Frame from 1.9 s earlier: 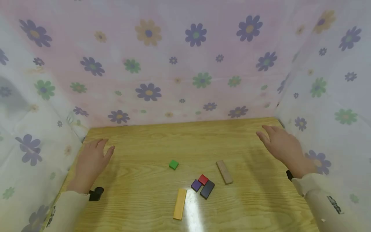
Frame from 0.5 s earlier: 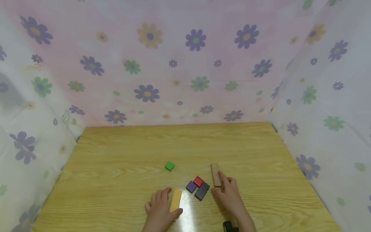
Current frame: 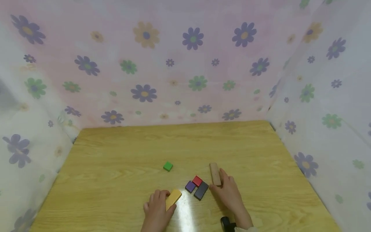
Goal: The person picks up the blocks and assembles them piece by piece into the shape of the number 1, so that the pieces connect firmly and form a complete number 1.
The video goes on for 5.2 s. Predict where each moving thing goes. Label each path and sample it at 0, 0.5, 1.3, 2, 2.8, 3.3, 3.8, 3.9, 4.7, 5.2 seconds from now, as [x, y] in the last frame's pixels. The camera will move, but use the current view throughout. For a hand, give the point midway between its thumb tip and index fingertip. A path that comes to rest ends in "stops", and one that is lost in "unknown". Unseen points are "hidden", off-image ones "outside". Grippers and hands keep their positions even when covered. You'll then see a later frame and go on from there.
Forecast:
long yellow block: [172, 201] [171, 200] [169, 200] [167, 198] [167, 196] [171, 196] [173, 195] [174, 195] [181, 193] [184, 192]
black rectangular block: [201, 191] [201, 191] [203, 190] [184, 185] [179, 202] [187, 190] [182, 187] [183, 186] [185, 178] [185, 179]
red square block: [197, 181] [197, 181] [197, 181] [197, 181] [199, 177] [199, 171] [199, 170] [199, 170] [198, 165] [201, 162]
purple square block: [190, 186] [190, 186] [190, 186] [190, 186] [195, 183] [204, 178] [204, 176] [204, 176] [209, 173] [209, 173]
left hand: [177, 200] [175, 201] [169, 203] [167, 201] [164, 200] [169, 199] [172, 197] [172, 197] [180, 194] [186, 192]
right hand: [220, 177] [214, 185] [207, 192] [188, 187] [181, 190] [192, 181] [188, 178] [189, 176] [188, 169] [186, 172]

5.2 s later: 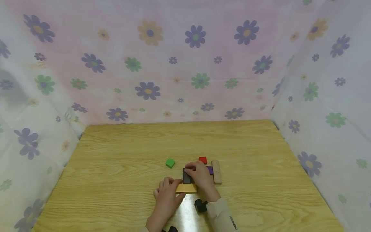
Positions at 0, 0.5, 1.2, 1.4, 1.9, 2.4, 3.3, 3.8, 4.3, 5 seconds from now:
right hand: [188, 169] [190, 170] [190, 171] [190, 171] [193, 169] [189, 170] [192, 170] [193, 171] [193, 170] [212, 168]

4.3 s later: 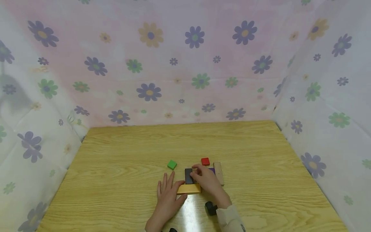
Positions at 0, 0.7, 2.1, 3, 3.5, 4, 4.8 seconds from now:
right hand: [195, 171] [213, 168] [224, 175] [222, 173] [221, 173] [223, 173] [228, 172]

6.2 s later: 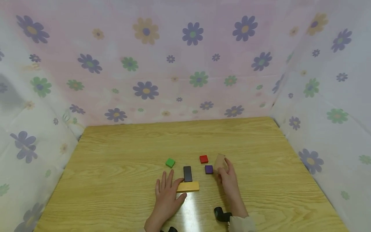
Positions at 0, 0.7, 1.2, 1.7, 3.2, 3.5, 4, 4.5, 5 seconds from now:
long natural wood block: [219, 164] [201, 159] [194, 157] [192, 155] [186, 155] stops
purple square block: [209, 169] hidden hidden [214, 165] [216, 160] stops
right hand: [226, 164] [208, 158] [199, 153] [198, 153] [190, 151] stops

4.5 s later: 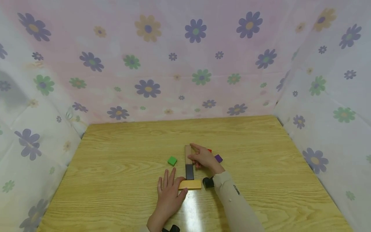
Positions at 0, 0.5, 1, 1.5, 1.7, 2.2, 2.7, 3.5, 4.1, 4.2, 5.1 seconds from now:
right hand: [192, 150] [192, 150] [193, 150] [195, 150] [196, 151] [199, 156] [201, 164] [193, 152] stops

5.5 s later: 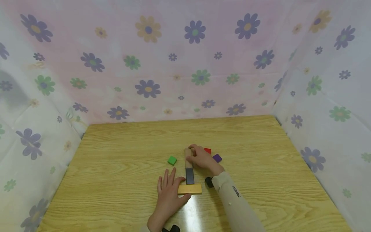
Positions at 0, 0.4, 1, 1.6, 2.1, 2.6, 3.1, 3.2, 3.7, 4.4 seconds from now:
left hand: [191, 189] [192, 189] [192, 190] [193, 190] [193, 191] [192, 188] [187, 181] [185, 179] [174, 168] [177, 161]
right hand: [191, 153] [191, 154] [191, 154] [195, 155] [202, 167] [210, 177] [204, 187] [204, 188] stops

